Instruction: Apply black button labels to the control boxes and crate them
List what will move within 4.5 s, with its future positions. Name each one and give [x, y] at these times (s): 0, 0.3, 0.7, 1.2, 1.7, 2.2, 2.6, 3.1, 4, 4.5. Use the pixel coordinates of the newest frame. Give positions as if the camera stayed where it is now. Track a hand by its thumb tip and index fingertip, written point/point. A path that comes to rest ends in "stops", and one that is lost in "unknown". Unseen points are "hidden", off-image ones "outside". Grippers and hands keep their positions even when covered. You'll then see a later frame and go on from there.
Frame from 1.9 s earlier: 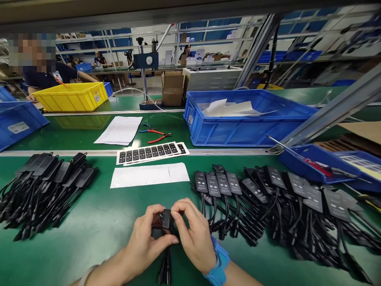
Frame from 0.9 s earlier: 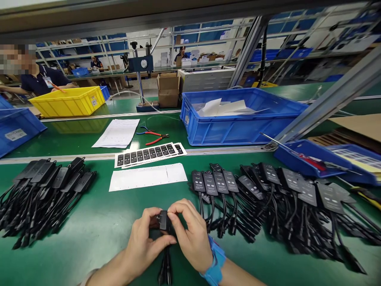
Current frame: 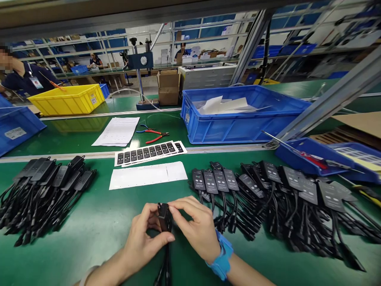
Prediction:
black control box with cables: [165, 216] [166, 216] [165, 215] [165, 215] [165, 216] [165, 215] [165, 210] [157, 205] [186, 202] [162, 225]
left hand: [172, 233]/[164, 213] [174, 232]/[165, 213] [172, 229]/[164, 212] [170, 227]/[164, 211] [173, 231]/[164, 214] [172, 229]/[165, 212] [171, 222]/[167, 208] [154, 203]/[162, 196] [158, 221]/[167, 199] [150, 216]/[165, 210]
right hand: [173, 205]/[168, 210] [176, 205]/[174, 214] [177, 203]/[174, 211] [173, 202]/[172, 205] [174, 201]/[172, 209] [174, 203]/[173, 212] [173, 204]/[173, 213] [194, 153]/[193, 155] [184, 214]/[177, 183] [161, 242]/[165, 203]

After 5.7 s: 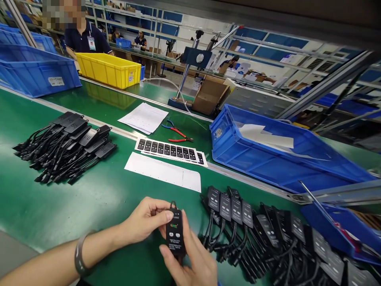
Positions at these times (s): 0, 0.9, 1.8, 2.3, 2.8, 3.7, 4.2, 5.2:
black control box with cables: [174, 231] [171, 233] [173, 234] [174, 231] [173, 231] [165, 229] stops
left hand: [178, 214]/[182, 223] [177, 216]/[166, 225] [170, 199]/[172, 226] [170, 199]/[172, 224] [172, 201]/[169, 223] [169, 195]/[166, 222] [170, 196]/[166, 219] [167, 195]/[167, 220]
right hand: [167, 243]/[183, 212] [164, 247]/[178, 215] [166, 250]/[179, 214] [166, 247]/[179, 212] [165, 250]/[180, 209] [163, 247]/[176, 211] [163, 247]/[179, 211] [168, 246]/[175, 210]

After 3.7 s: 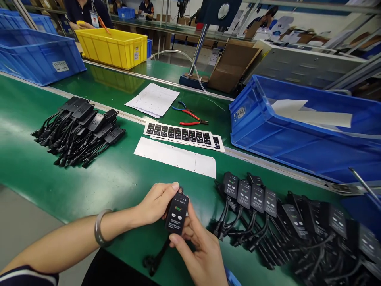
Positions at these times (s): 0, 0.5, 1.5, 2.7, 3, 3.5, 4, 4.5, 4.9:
black control box with cables: [177, 214] [176, 213] [179, 214] [184, 205] [181, 189] [180, 189] [182, 190] [182, 190] [176, 186]
left hand: [180, 181]/[177, 207] [181, 182]/[178, 204] [178, 180]/[178, 205] [183, 188]/[186, 203] [188, 195]/[191, 183] [189, 197]/[188, 186] [186, 209]/[190, 183] [186, 209]/[190, 184] [187, 201]/[179, 180]
right hand: [174, 230]/[188, 197] [175, 230]/[192, 198] [180, 230]/[187, 196] [183, 217]/[196, 188] [184, 210]/[193, 183] [181, 210]/[185, 184] [180, 210]/[186, 184] [180, 211]/[185, 184] [189, 213]/[194, 185]

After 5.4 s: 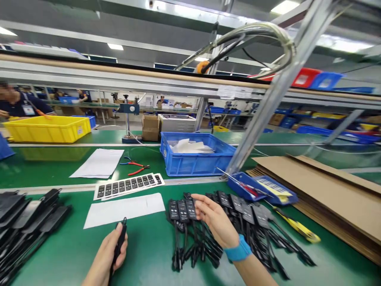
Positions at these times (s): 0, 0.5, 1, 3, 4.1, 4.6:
black control box with cables: [121, 237] [116, 234] [128, 238] [128, 241] [130, 251] [130, 249]
left hand: [124, 222]/[127, 238] [107, 217]/[122, 237] [134, 236]/[133, 216] [125, 229]/[134, 220] [132, 235]/[143, 224] [125, 228]/[141, 219]
right hand: [196, 201]/[191, 195] [141, 188]/[141, 186] [136, 226]/[136, 225] [133, 270]/[135, 227] [129, 275]/[136, 229] [129, 271]/[136, 226]

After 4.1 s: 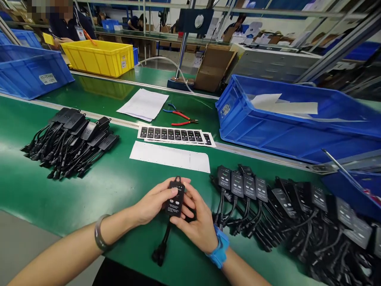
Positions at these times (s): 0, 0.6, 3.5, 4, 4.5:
black control box with cables: [175, 199] [176, 198] hidden outside outside
blue crate of black plastic covers: [31, 72] [31, 72] [16, 64] [28, 78] [28, 78]
left hand: [180, 188]/[190, 181] [173, 179]/[190, 176] unknown
right hand: [171, 215]/[184, 183] [173, 215]/[185, 181] [4, 74]/[16, 71] [1, 71]/[20, 80] unknown

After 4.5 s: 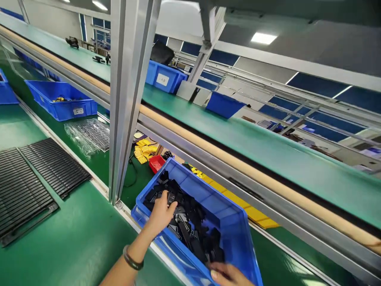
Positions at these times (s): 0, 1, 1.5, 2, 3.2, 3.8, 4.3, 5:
black control box with cables: [106, 260] [127, 237] [128, 235] [133, 231] [140, 208] [143, 212] [136, 225] [140, 227]
blue crate of black plastic covers: [197, 238] [194, 232] [208, 242] hidden [219, 236] [219, 236] [230, 243] [222, 233]
left hand: [180, 201]/[174, 197] [133, 230]/[132, 225] [134, 226]/[133, 221] [139, 227]/[137, 220] [145, 204]/[144, 201] [147, 210]/[145, 206] [142, 220]/[138, 214] [146, 218]/[144, 224]

